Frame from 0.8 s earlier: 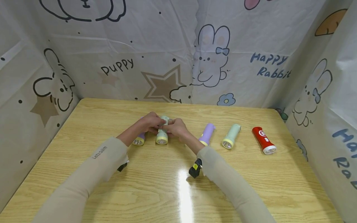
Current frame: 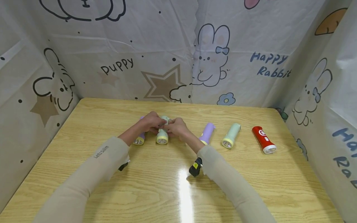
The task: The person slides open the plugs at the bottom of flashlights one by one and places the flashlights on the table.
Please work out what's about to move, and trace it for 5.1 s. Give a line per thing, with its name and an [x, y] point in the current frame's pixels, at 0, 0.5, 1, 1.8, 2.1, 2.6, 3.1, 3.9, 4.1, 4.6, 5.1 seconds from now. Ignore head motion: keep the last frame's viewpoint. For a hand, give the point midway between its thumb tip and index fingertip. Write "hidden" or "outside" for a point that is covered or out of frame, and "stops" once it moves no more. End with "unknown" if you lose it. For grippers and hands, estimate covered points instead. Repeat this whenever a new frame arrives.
right hand: [163, 126] [162, 126] [163, 127] [161, 127] [162, 125] [168, 119] [174, 117] [182, 116] [184, 116] [192, 118] [198, 120]

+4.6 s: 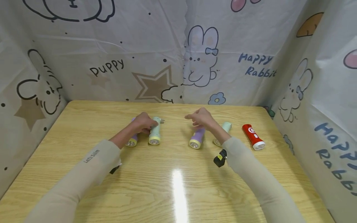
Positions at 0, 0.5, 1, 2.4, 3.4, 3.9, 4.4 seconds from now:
right hand: [184, 118] [190, 120] [194, 120] [200, 124] [196, 130] stops

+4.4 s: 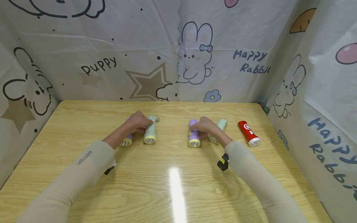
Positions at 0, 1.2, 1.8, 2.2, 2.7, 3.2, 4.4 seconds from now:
purple flashlight: [194, 133] [193, 131] [193, 130] [193, 129] [191, 126] [189, 123] [186, 121]
left hand: [147, 124] [147, 124] [147, 123] [145, 117] [145, 114] [146, 110] [156, 106]
right hand: [190, 128] [189, 127] [189, 127] [188, 127] [186, 123] [185, 120] [181, 116]

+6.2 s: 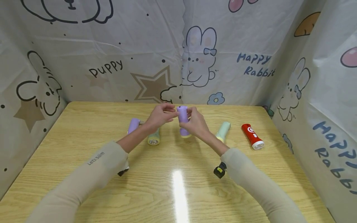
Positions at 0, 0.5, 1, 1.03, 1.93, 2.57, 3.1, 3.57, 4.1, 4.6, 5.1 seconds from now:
right hand: [180, 117] [178, 117] [177, 117] [177, 117] [176, 118] [175, 117] [175, 116] stops

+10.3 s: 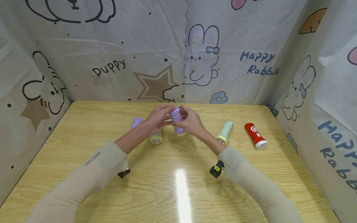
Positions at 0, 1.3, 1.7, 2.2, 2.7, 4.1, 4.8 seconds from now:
left hand: [173, 108] [173, 111] [174, 111] [174, 112] [173, 112] [173, 115] [173, 116]

